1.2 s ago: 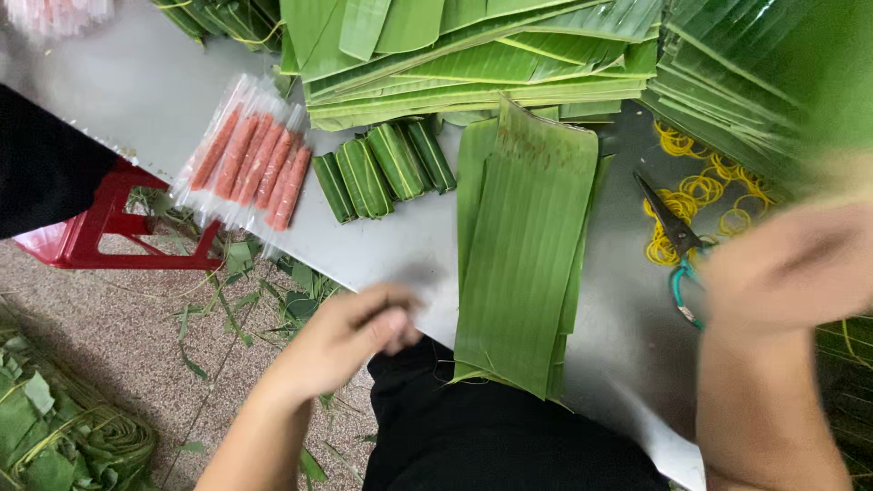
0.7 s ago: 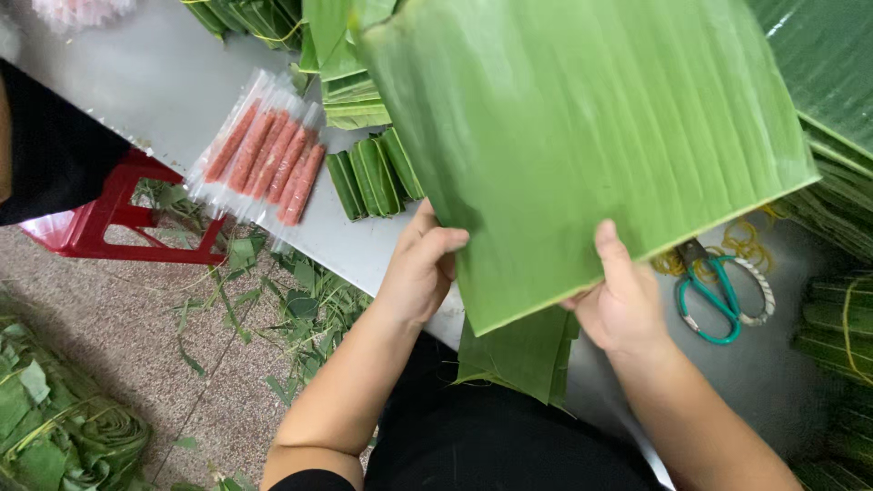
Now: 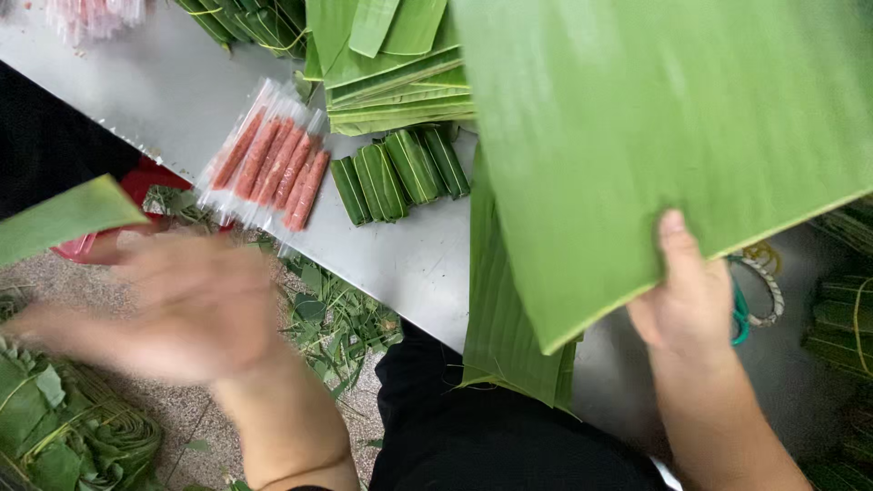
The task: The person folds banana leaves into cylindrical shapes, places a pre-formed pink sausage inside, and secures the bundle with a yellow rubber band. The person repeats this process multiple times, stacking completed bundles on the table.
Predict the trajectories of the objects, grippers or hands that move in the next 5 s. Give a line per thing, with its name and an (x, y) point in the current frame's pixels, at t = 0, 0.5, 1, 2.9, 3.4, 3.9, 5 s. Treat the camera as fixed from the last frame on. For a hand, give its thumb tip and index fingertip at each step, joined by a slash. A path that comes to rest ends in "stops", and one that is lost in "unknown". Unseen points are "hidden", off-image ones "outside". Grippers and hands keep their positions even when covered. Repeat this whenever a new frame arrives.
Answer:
large banana leaf sheet: (655, 136) (631, 151) (550, 169) (556, 245) stops
large banana leaf sheet: (858, 80) (858, 80) (858, 80) (858, 80) (804, 67) (786, 148) (656, 176)
narrow banana leaf strip: hidden hidden hidden (328, 97) (437, 40) stops
left hand: (29, 331)/(105, 251) (432, 201)/(450, 191) (459, 221)/(477, 195) (311, 67)/outside (496, 234)/(510, 189) (539, 262)/(539, 193) (439, 191)/(459, 181)
right hand: (671, 221)/(652, 185) (669, 270)/(639, 302) (524, 321)/(519, 289) (470, 345)/(466, 289) (774, 145)/(839, 98) outside (593, 318)/(589, 307)

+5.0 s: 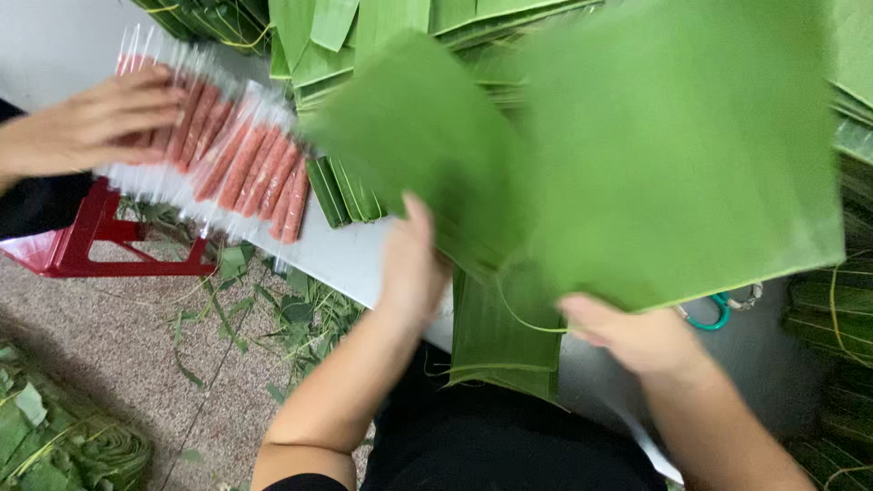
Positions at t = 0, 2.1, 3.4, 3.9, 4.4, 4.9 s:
large banana leaf sheet: (621, 157) (540, 242) (540, 242) (540, 242) (540, 242) hidden
large banana leaf sheet: hidden (808, 41) (719, 109) (690, 84) (627, 106) (564, 215)
left hand: (410, 186)/(431, 174) outside (546, 108)/(558, 126) (505, 93)/(510, 127) (522, 122)/(545, 117) (510, 205)/(488, 152)
right hand: (572, 303)/(568, 292) (525, 259)/(517, 242) (672, 184)/(643, 181) (611, 231)/(598, 238) (702, 187)/(662, 205) outside

